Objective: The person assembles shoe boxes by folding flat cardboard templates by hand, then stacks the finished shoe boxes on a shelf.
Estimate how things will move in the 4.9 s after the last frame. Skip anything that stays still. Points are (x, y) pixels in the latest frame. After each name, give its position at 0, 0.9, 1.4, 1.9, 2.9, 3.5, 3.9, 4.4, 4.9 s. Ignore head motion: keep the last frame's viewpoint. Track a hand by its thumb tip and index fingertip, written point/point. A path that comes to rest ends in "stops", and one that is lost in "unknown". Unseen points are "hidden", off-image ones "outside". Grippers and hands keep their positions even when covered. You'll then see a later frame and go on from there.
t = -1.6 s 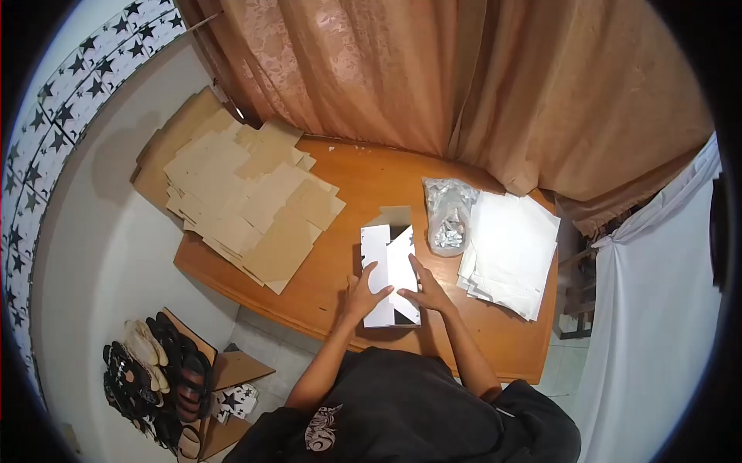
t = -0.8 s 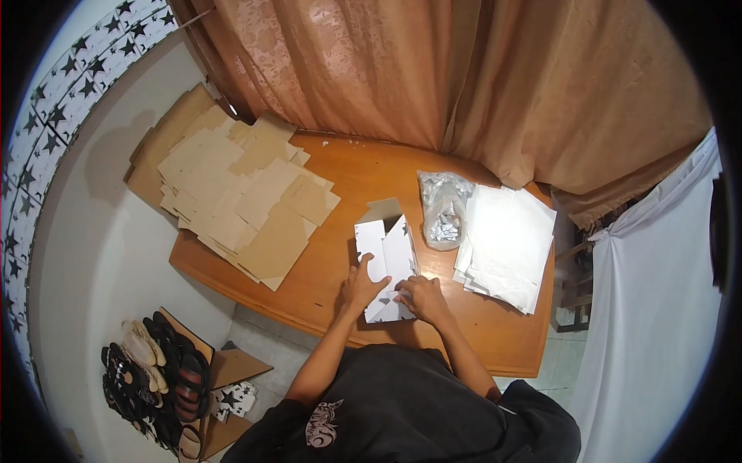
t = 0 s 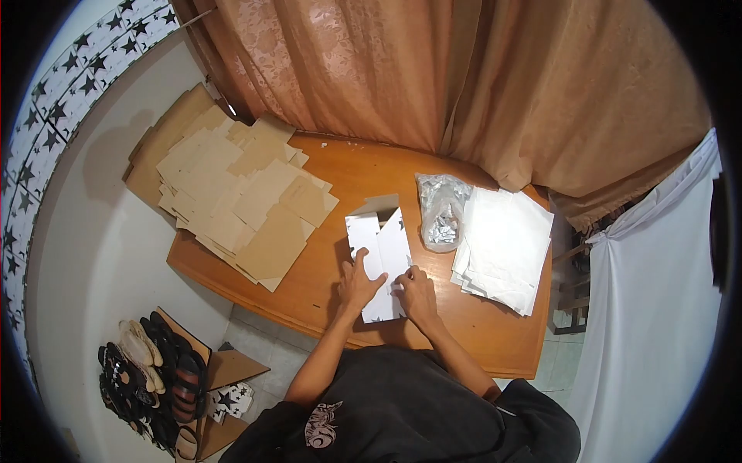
white shoe box with black stars: (380, 263) (386, 271) (386, 276) (385, 279) (373, 226) (382, 252) (386, 261) (387, 268) (387, 254)
left hand: (384, 278)/(365, 254) (381, 285)/(369, 258) (380, 286)/(369, 262) (381, 290)/(369, 265) (370, 265)/(321, 245) (346, 288)/(317, 265) (348, 290)/(332, 273) (342, 285)/(342, 275) (365, 276)/(361, 264)
right hand: (395, 294)/(398, 282) (403, 226)/(396, 213) (402, 261)/(391, 251) (402, 266)/(389, 250) (413, 275)/(439, 238) (407, 304)/(436, 273) (409, 307)/(429, 286) (416, 291)/(431, 273) (459, 292)/(472, 282)

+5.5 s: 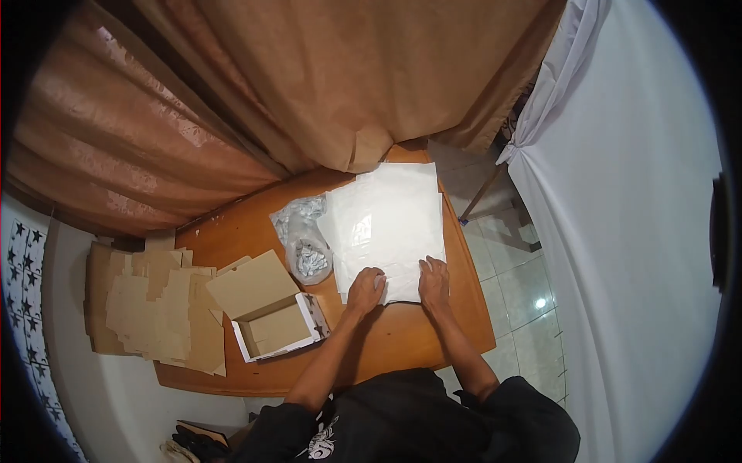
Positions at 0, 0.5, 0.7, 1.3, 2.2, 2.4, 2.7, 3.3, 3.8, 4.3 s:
white tissue paper sheet: (400, 233) (405, 229) (401, 228) (308, 297) (259, 328) (267, 327) (287, 327) (289, 326) (268, 331) (268, 331)
left hand: (383, 278)/(381, 275) (399, 276)/(396, 257) (396, 270)/(399, 253) (255, 313)/(257, 306) (232, 337)/(226, 327) (256, 341)/(247, 321) (282, 348)/(268, 316) (282, 341)/(274, 317) (288, 319)/(289, 313) (298, 309)/(299, 306)
right hand: (424, 272)/(423, 258) (430, 268)/(426, 260) (423, 264)/(420, 257) (358, 297)/(366, 269) (284, 325)/(279, 305) (283, 328)/(270, 312) (301, 325)/(293, 304) (294, 332)/(296, 310) (313, 301)/(320, 294) (322, 265)/(316, 252)

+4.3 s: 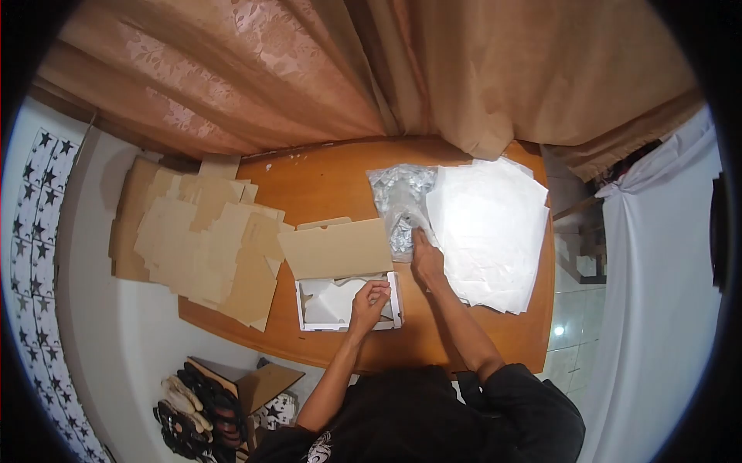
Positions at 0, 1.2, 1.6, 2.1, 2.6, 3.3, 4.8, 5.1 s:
white shoe box with black stars: (344, 282) (344, 282) (347, 281) (343, 301) (341, 299) (344, 297) (352, 294) (353, 293)
small silica gel packet: (414, 231) (372, 280) (332, 319) hidden hidden hidden hidden hidden
left hand: (388, 291)/(388, 287) (305, 301)/(305, 295) (282, 265)/(282, 256) (294, 311)/(283, 288) (295, 310)/(285, 295) (312, 331)/(312, 320) (325, 329)/(325, 322) (324, 325)/(326, 322)
right hand: (420, 246)/(416, 230) (370, 276)/(371, 272) (372, 242)/(403, 225) (368, 310)/(381, 303) (335, 338)/(351, 317) (349, 330)/(347, 322) stops

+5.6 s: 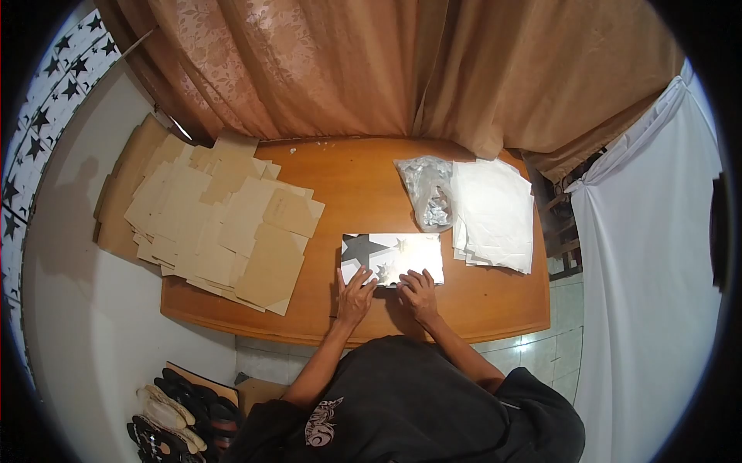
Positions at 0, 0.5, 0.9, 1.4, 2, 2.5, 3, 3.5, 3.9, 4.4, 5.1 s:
white shoe box with black stars: (392, 260) (391, 261) (391, 261) (391, 260) (393, 261) (395, 260) (389, 258) (377, 261) (367, 292) (262, 416) hidden
left hand: (373, 289)/(375, 281) (383, 292)/(381, 283) (384, 290)/(382, 283) (377, 288)/(380, 284) (387, 288)/(382, 284) (390, 293)/(383, 284) (448, 295)/(421, 284) (432, 291)/(394, 287) (400, 319)/(369, 321) (323, 421)/(294, 435) unknown
right hand: (402, 292)/(399, 284) (401, 298)/(395, 285) (403, 295)/(397, 283) (402, 296)/(400, 285) (403, 287)/(408, 278) (404, 284)/(405, 271) (429, 248)/(426, 232) (420, 251)/(412, 217) (413, 294)/(404, 270) (330, 391)/(305, 362) outside

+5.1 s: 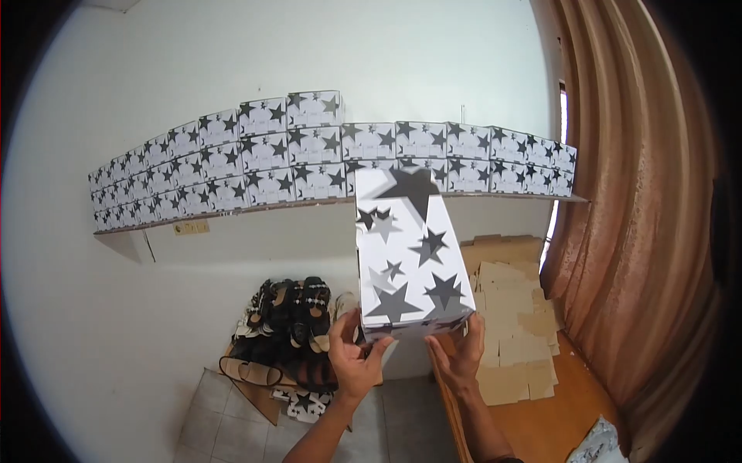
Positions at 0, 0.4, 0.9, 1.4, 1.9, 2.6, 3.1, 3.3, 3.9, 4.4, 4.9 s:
white shoe box with black stars: (412, 255) (407, 144) (389, 112) (371, 101) (367, 106) (367, 103) hidden hidden hidden hidden hidden
brown cardboard box template: (516, 370) (516, 370) (516, 370) (516, 370) (516, 370) (516, 370) (516, 370) (516, 370) (520, 369) (535, 344) (537, 362)
left hand: (390, 339)/(353, 310) (383, 203)/(363, 182) (377, 134)/(358, 116) (354, 121)/(350, 111) (356, 133)/(350, 120) (390, 277)/(387, 267) (438, 362)/(438, 360) (459, 373)/(458, 371) (492, 395)/(494, 387) (532, 350)/(527, 350) (526, 372)/(531, 374)
right hand: (428, 337)/(467, 302) (422, 210)/(452, 183) (397, 145)/(409, 121) (385, 125)/(388, 109) (384, 135)/(383, 117) (417, 267)/(424, 254) (466, 373)/(474, 369) (483, 388)/(491, 386) (506, 400)/(510, 405) (527, 359)/(528, 363) (514, 377)/(548, 381)

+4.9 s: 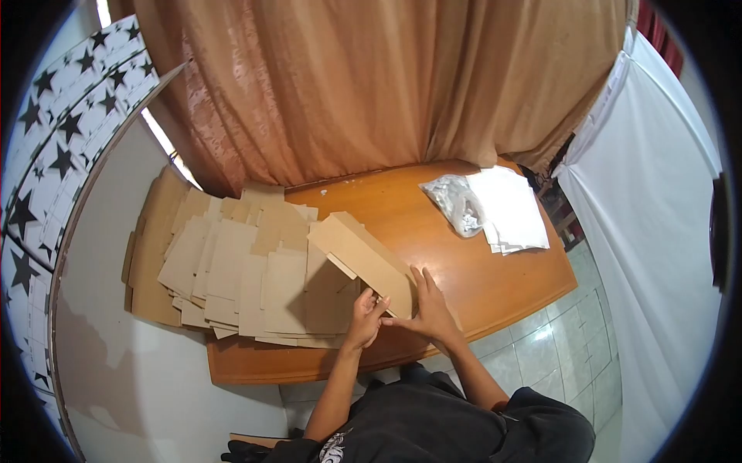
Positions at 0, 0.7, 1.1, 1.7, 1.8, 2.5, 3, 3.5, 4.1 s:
brown cardboard box template: (369, 272) (485, 249) (478, 244) (466, 237) (469, 236) (477, 237) (474, 252) (462, 255) (459, 257)
left hand: (384, 297)/(386, 287) (455, 262)/(455, 254) (430, 252)/(417, 244) (431, 263)/(413, 249) (434, 266)/(420, 251) (468, 284)/(441, 250) (456, 281)/(450, 250) (460, 290)/(447, 255) (465, 301)/(442, 266)
right hand: (390, 318)/(415, 270) (496, 260)/(498, 248) (515, 240)/(510, 237) (507, 250)/(502, 239) (505, 250)/(499, 242) (497, 265)/(502, 241) (491, 288)/(488, 263) (478, 289)/(477, 253) (468, 295)/(464, 265)

